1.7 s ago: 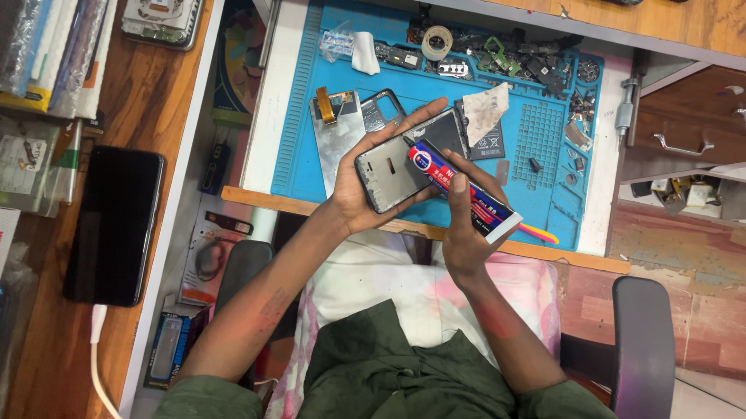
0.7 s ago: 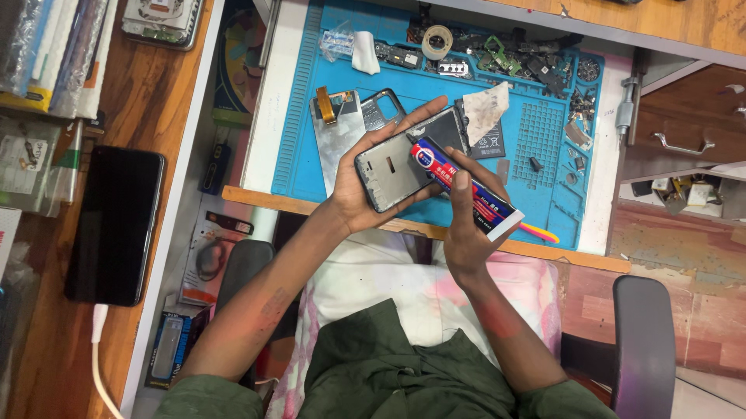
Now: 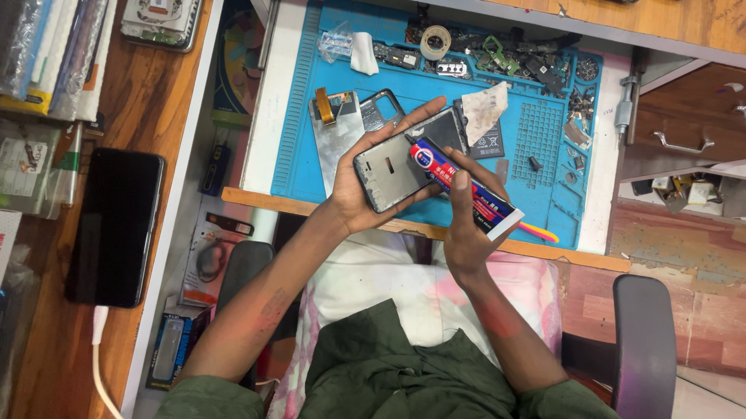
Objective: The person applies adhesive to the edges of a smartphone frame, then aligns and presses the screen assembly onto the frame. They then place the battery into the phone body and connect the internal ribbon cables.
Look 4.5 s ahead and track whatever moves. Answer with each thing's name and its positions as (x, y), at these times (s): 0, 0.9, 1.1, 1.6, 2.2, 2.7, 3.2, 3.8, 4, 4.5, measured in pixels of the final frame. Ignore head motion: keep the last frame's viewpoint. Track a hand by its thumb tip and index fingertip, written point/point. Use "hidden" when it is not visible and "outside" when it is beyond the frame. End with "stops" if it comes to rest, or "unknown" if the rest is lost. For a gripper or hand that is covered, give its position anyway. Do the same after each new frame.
right hand: (461, 175)/(458, 156) (467, 171)/(465, 154) (464, 172)/(464, 154) (466, 172)/(466, 154) (467, 171)/(466, 153) (473, 170)/(472, 152) stops

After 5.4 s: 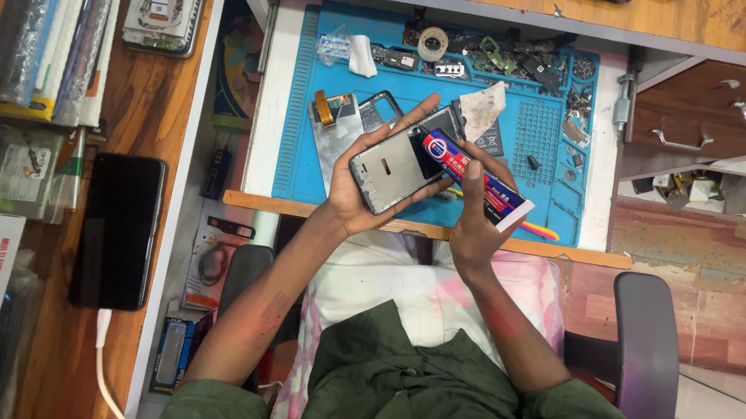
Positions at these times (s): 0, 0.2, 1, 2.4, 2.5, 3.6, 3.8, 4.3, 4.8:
red and blue glue tube: (477, 179) (481, 177) (485, 176) (500, 170) stops
right hand: (473, 167)/(471, 150) (480, 164)/(475, 148) (484, 163)/(480, 147) (494, 156)/(494, 142) (492, 157)/(493, 142) (485, 156)/(485, 140) stops

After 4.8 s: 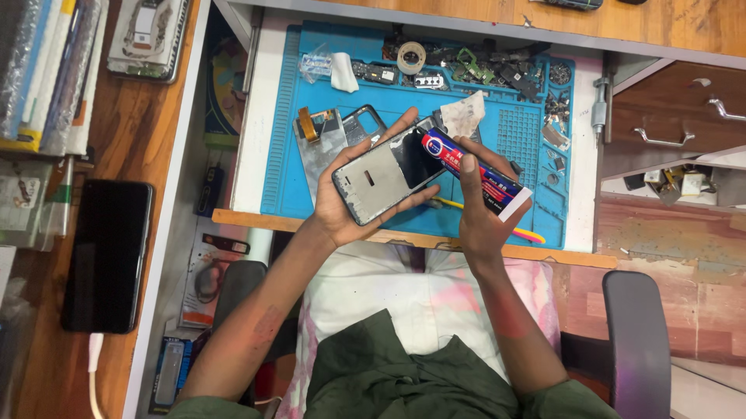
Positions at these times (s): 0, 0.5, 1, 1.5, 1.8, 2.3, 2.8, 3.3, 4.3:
smartphone frame: (389, 170) (394, 172) (384, 169) (340, 182) (317, 183) (340, 174) (368, 171) stops
red and blue glue tube: (474, 173) (478, 173) (531, 156) (467, 162) (444, 164) (457, 156) (466, 148) (454, 158) (453, 161)
left hand: (366, 136)/(415, 112) (370, 140)/(417, 113) (348, 159)/(406, 92) (337, 130)/(373, 100) (312, 122)/(339, 91) (328, 117)/(363, 97) (358, 110)/(399, 91) (359, 105)/(411, 89) (359, 102)/(413, 87)
right hand: (465, 158)/(465, 144) (469, 158)/(470, 144) (549, 153)/(541, 133) (472, 149)/(465, 135) (451, 152)/(445, 137) (461, 142)/(456, 130) (462, 133)/(459, 119) (443, 147)/(445, 128) (445, 149)/(444, 131)

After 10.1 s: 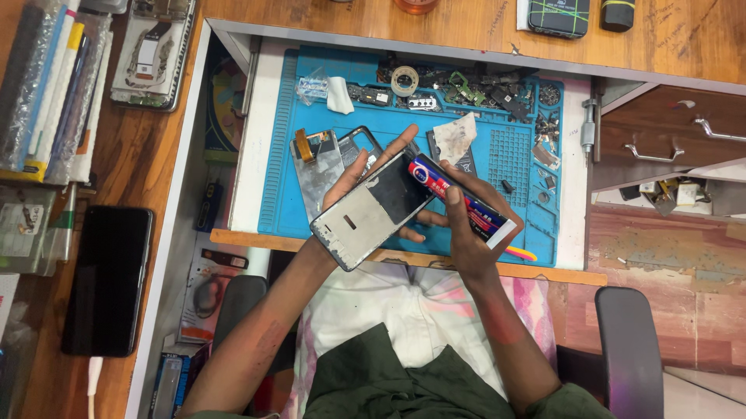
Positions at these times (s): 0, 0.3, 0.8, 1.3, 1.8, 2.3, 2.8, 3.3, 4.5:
left hand: (359, 146)/(412, 128) (357, 148)/(412, 130) (358, 146)/(413, 127) (360, 148)/(412, 128) (363, 150)/(411, 126) (368, 158)/(408, 125) (372, 166)/(402, 120) (374, 169)/(404, 123) (363, 164)/(399, 117)

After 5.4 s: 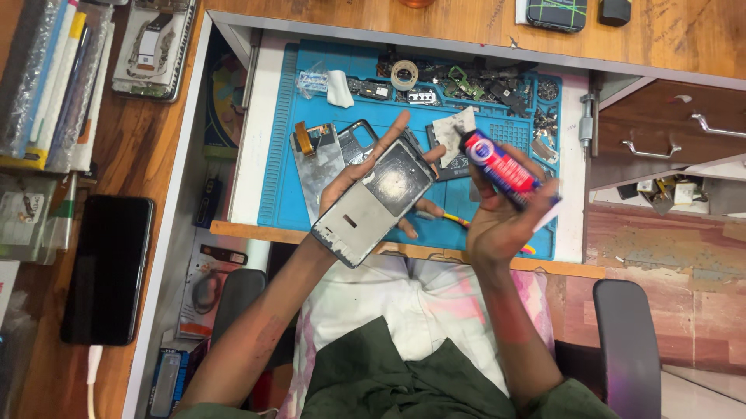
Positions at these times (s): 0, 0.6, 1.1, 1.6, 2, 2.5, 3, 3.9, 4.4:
smartphone frame: (374, 200) (348, 209) (378, 232) (378, 241) (378, 243) (379, 241) (386, 251) (362, 213) (257, 149)
red and blue glue tube: (507, 172) (400, 176) (418, 166) (439, 190) (440, 195) (443, 194) (450, 208) (428, 177) (493, 144)
small black glue cap: (506, 179) (506, 179) (496, 174) (456, 148) (452, 152) (454, 154) (452, 178) (391, 121) (478, 97)
left hand: (367, 155)/(408, 113) (316, 175)/(392, 135) (370, 198)/(435, 172) (380, 199)/(453, 199) (377, 208)/(447, 189) (383, 202)/(448, 188) (395, 214)/(452, 192) (343, 161)/(414, 156) (197, 124)/(209, 74)
right hand: (555, 188)/(518, 153) (464, 176)/(450, 166) (493, 174)/(499, 165) (474, 140)/(473, 125) (468, 143)/(470, 132) (467, 147)/(472, 134) (456, 163)/(462, 146) (445, 205)/(436, 194) (501, 176)/(521, 176)

